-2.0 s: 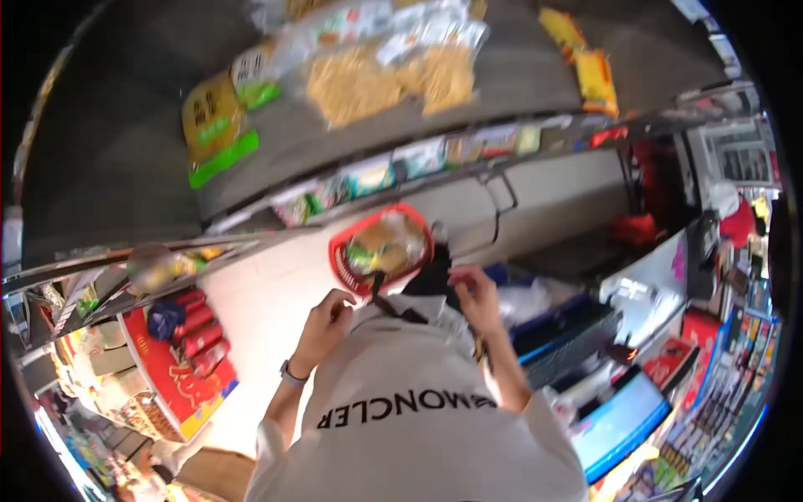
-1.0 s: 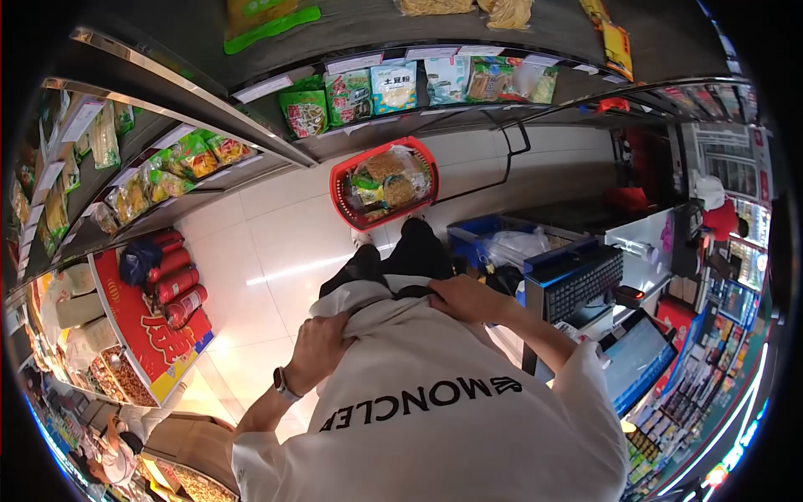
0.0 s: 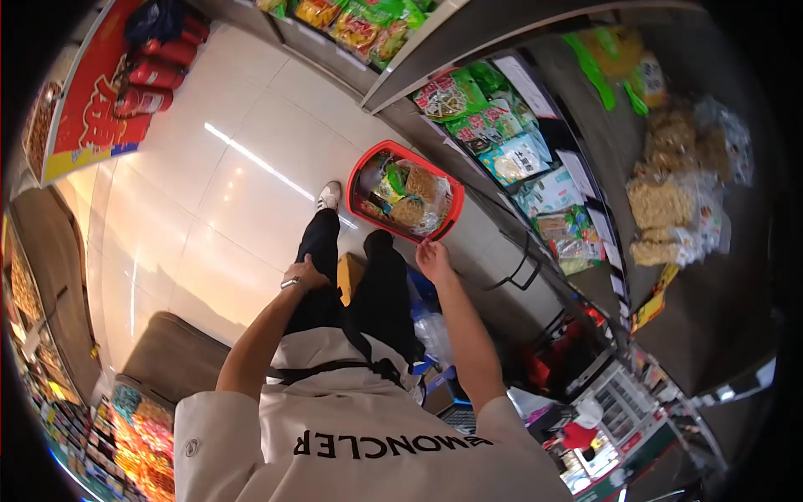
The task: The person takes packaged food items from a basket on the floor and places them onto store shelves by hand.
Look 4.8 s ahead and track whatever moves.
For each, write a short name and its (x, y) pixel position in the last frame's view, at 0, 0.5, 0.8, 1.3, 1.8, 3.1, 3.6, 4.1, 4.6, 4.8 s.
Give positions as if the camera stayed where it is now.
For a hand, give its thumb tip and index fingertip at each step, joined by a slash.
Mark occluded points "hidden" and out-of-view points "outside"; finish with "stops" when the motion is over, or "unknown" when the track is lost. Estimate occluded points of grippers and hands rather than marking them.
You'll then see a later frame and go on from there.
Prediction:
clear bag of dried beans: (423, 184) (423, 184) (422, 186) (431, 221) (508, 359) (600, 400) (578, 377) (598, 368) (596, 327) (615, 304)
left hand: (330, 283)/(305, 254) (332, 254)/(307, 233) (325, 251)/(309, 233) (342, 267)/(327, 250) (504, 390)/(508, 360) (570, 457)/(604, 396) (578, 412)/(582, 373) (597, 400)/(591, 374) (592, 377)/(597, 350) (606, 353)/(611, 327)
right hand: (430, 241)/(426, 240) (427, 201)/(418, 207) (427, 191)/(424, 200) (443, 238)/(441, 236) (530, 381)/(526, 360) (555, 451)/(595, 437) (546, 432)/(559, 414) (558, 429)/(590, 418) (574, 371)/(585, 352) (599, 351)/(608, 336)

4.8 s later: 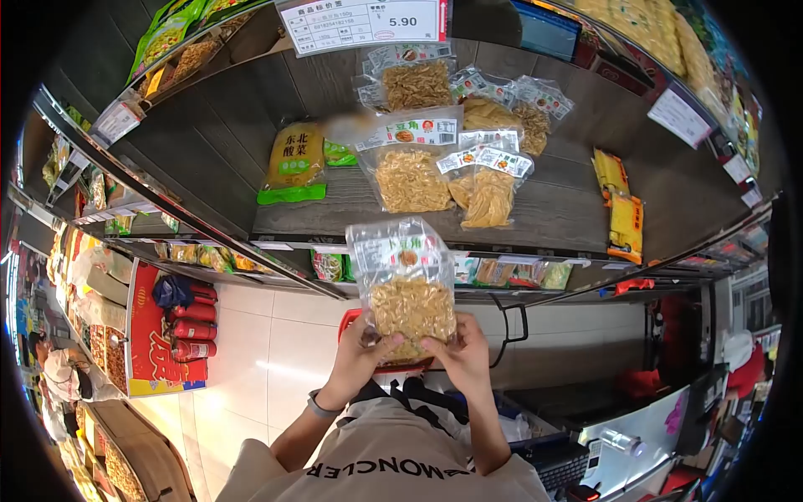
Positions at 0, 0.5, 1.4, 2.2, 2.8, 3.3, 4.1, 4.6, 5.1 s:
clear bag of dried beans: (405, 292) (443, 230) (554, 139) (538, 138) hidden hidden hidden hidden (537, 130)
clear bag of dried beans: (398, 351) (398, 351) (398, 351) (398, 351) (398, 351) (398, 351) (398, 356) (371, 370) (341, 378)
left hand: (402, 336)/(395, 313) (431, 287)/(425, 263) (537, 156)/(531, 141) (496, 316)/(522, 306) (321, 393)/(327, 385) (346, 426)/(328, 409) (347, 413)/(331, 404) (350, 410)/(343, 405) (324, 414)/(321, 388)
right hand: (426, 339)/(443, 318) (455, 294)/(481, 274) (550, 160)/(566, 156) (539, 159)/(557, 153) (448, 333)/(446, 330) (408, 370)/(408, 366) (388, 348)/(392, 353) (371, 369)/(376, 369) (361, 419)/(380, 380)

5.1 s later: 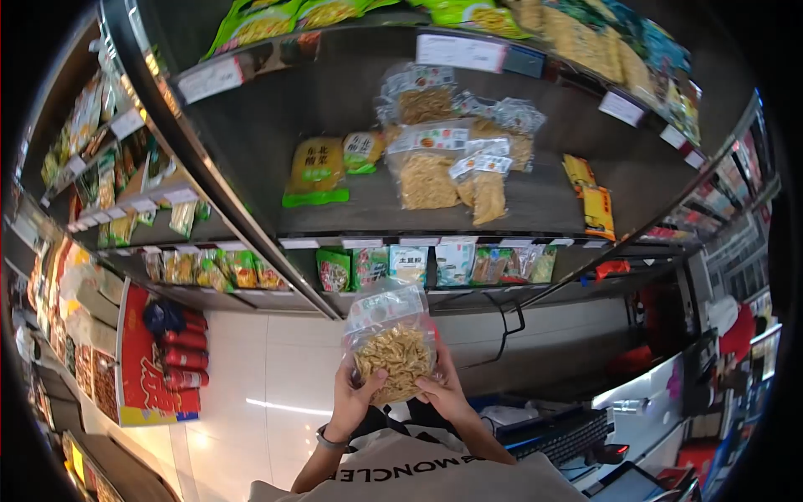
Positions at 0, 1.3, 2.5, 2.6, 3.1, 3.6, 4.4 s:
clear bag of dried beans: (391, 344) (466, 337) (496, 321) (495, 315) (559, 254) (566, 180) (533, 150)
left hand: (387, 373)/(378, 352) (453, 365)/(443, 354) (475, 369)/(468, 344) (471, 351)/(459, 332) (531, 298)/(518, 282) (536, 215)/(531, 195) (540, 220)/(529, 188)
right hand: (418, 377)/(428, 340) (488, 383)/(475, 354) (481, 387)/(483, 364) (482, 390)/(480, 367) (538, 305)/(550, 281) (549, 215)/(559, 202) (523, 168)/(539, 165)

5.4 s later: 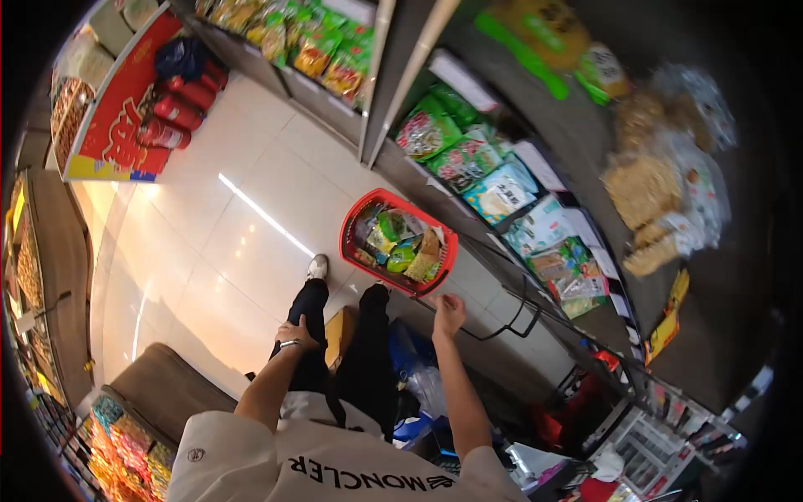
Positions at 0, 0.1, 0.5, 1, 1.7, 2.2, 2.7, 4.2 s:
white and green pickled garlic pouch: (390, 226) (390, 226) (390, 226) (396, 231) (375, 320) (584, 468) (559, 491) (674, 360)
left hand: (319, 347)/(300, 314) (313, 347)/(294, 313) (310, 328)/(288, 305) (320, 316)/(297, 298) (369, 360)/(378, 329) outside/(541, 465) outside/(536, 446) (675, 363)/(675, 354)
right hand: (441, 294)/(451, 292) (415, 288)/(420, 287) (398, 235)/(385, 239) (410, 238)/(405, 244) (428, 390)/(425, 354) outside/(558, 481) outside (668, 369)/(670, 366)

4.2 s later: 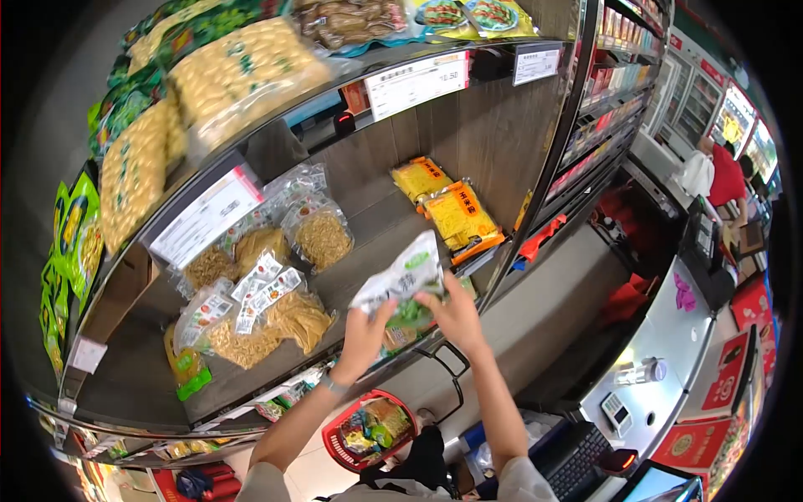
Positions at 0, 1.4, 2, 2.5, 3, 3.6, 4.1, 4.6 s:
white and green pickled garlic pouch: (403, 289) (423, 251) stops
yellow soybean paste pouch: (356, 438) (356, 438) (356, 438) (360, 437) (313, 493) outside outside (313, 493)
left hand: (393, 301)/(394, 289) (314, 495)/(319, 491) outside outside outside outside outside outside/(306, 488)
right hand: (418, 296)/(426, 280) (376, 477)/(375, 474) (373, 453)/(375, 451) (368, 443)/(372, 440) (316, 491)/(320, 488) outside outside outside

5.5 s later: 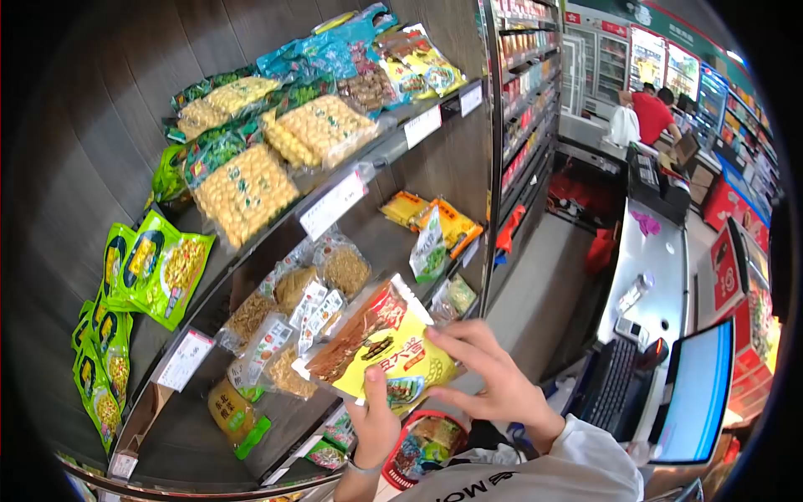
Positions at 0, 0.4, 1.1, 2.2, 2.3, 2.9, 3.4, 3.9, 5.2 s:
yellow soybean paste pouch: (380, 351) (461, 74) (442, 53) (422, 68) (422, 68) hidden hidden hidden hidden
blue bag of brown food: (408, 457) (408, 457) (408, 457) (408, 457) (408, 457) (408, 457) (408, 457) (405, 466) outside
left hand: (369, 369)/(365, 345) (461, 87)/(448, 80) (450, 83)/(433, 60) (501, 453)/(540, 466) outside outside outside outside outside
right hand: (433, 395)/(427, 336) (483, 127)/(485, 76) (472, 76)/(471, 60) (470, 237)/(474, 220) (457, 281)/(462, 268) (440, 461)/(441, 456) (424, 456)/(429, 455) (416, 458)/(422, 460) outside

